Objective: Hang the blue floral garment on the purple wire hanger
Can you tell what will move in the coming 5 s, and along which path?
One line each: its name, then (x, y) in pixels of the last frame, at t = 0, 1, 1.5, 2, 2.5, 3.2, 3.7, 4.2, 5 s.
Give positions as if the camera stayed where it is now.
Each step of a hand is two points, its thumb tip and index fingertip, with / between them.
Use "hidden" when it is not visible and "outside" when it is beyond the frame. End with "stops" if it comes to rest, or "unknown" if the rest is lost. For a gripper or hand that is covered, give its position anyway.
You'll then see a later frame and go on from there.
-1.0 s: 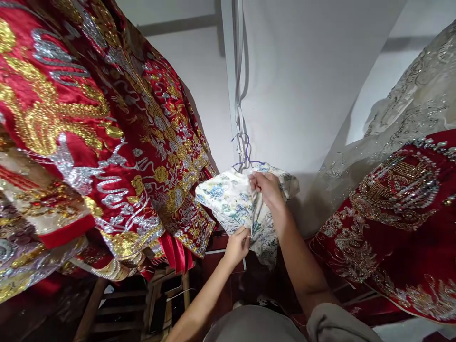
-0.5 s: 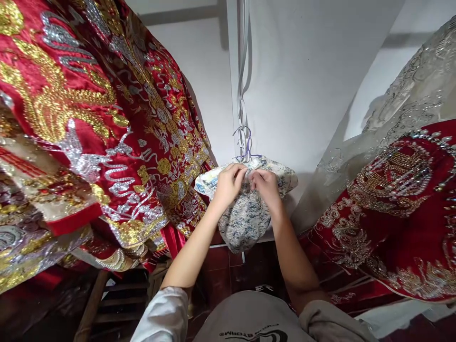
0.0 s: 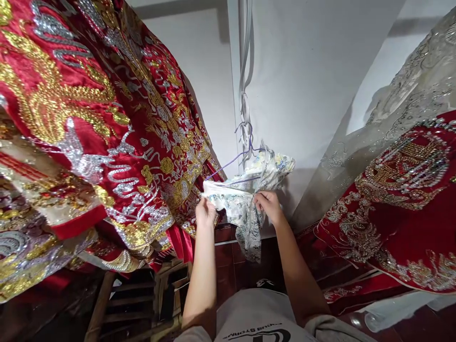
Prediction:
blue floral garment: (246, 197) (256, 236) (246, 228) (244, 214) (258, 200) (262, 202) (264, 207) (272, 230) (239, 226)
purple wire hanger: (244, 159) (244, 159) (244, 159) (257, 169) (259, 157) (258, 160) (254, 157) (245, 176) (245, 173)
left hand: (205, 196)/(205, 194) (259, 213)/(260, 211) (225, 230)/(214, 232) (223, 185)/(220, 188) (224, 167)/(228, 168) (221, 165)/(216, 163) (222, 166)/(224, 167) (248, 172)/(250, 171) (213, 142)/(234, 146)
right hand: (254, 198)/(255, 205) (254, 202)/(248, 216) (256, 182)/(253, 183) (261, 188)/(261, 187) (293, 176)/(294, 177) (302, 177)/(304, 176) (286, 158)/(283, 169) (264, 206)/(270, 211) (271, 162)/(269, 164)

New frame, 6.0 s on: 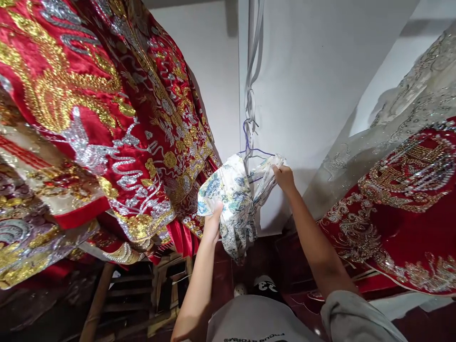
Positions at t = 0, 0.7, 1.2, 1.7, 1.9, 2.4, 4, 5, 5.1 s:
blue floral garment: (235, 198) (238, 197) (234, 195) (246, 192) (245, 195) (245, 195) (248, 232) (251, 207) (252, 205)
left hand: (221, 203)/(215, 195) (222, 204)/(218, 198) (229, 217)/(219, 210) (242, 220)/(243, 220) (245, 222)/(246, 225) (240, 185)/(240, 176) (242, 225)/(232, 231) (217, 190)/(215, 192) (214, 183)/(215, 182)
right hand: (274, 164)/(279, 171) (247, 206)/(245, 215) (244, 213)/(246, 224) (237, 213)/(238, 223) (247, 187)/(247, 196) (247, 173)/(244, 184) unknown

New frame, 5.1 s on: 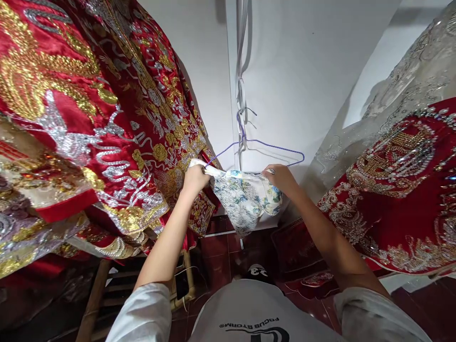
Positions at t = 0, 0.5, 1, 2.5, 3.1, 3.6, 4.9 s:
blue floral garment: (245, 197) (249, 192) (256, 191) (240, 199) (236, 190) (227, 191) (243, 180)
purple wire hanger: (251, 156) (246, 148) (240, 146) (263, 144) (246, 147) stops
left hand: (207, 176)/(208, 175) (211, 157)/(217, 155) (211, 150)/(210, 154) (213, 159)/(221, 159) (224, 204)/(220, 200) (217, 208)/(204, 203) (207, 147)/(211, 147)
right hand: (263, 173)/(262, 175) (282, 163)/(284, 155) (278, 145)/(269, 156) (286, 146)/(290, 156) (258, 182)/(257, 182) (243, 198)/(246, 208) (246, 181)/(247, 189)

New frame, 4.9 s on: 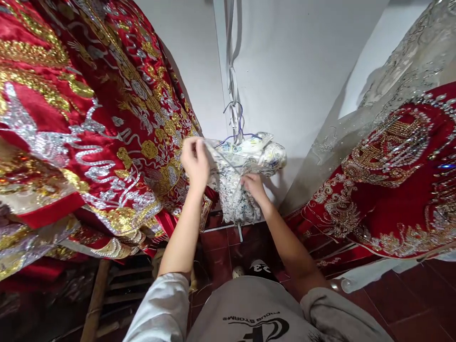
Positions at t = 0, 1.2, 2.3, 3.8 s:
blue floral garment: (239, 176) (253, 204) (240, 199) (256, 184)
left hand: (199, 143)/(203, 143) (231, 190)/(232, 192) (201, 187)/(205, 185) (212, 146)/(213, 151)
right hand: (241, 177)/(243, 185) (257, 194)/(259, 203) (256, 165)/(255, 166) (283, 140)/(273, 152)

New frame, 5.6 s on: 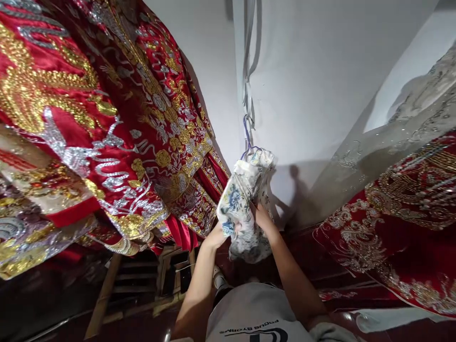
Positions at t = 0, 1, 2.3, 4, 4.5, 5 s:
blue floral garment: (246, 204) (248, 188) (244, 190) (236, 185) (253, 196) (248, 232)
right hand: (248, 200)/(249, 208) (254, 210)/(256, 219) (248, 175)/(250, 184) (241, 183)/(241, 191) (250, 203)/(252, 210) unknown

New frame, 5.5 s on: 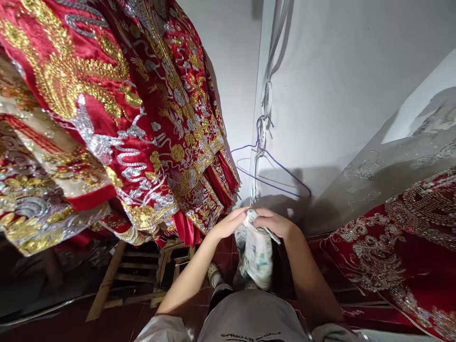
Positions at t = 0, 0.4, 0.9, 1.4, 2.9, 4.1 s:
blue floral garment: (255, 249) (248, 227) (246, 207) (261, 210) (265, 193) (257, 204)
purple wire hanger: (264, 169) (264, 169) (264, 169) (283, 166) (243, 139) (284, 148)
left hand: (247, 213)/(254, 215) (230, 217)/(215, 216) (217, 193)/(219, 195) (227, 172)/(236, 164) (236, 142)/(236, 145) (224, 195)/(227, 196)
right hand: (252, 223)/(251, 224) (270, 189)/(267, 175) (266, 182)/(260, 181) (282, 193)/(279, 179) (270, 168)/(267, 170) (298, 158)/(303, 170)

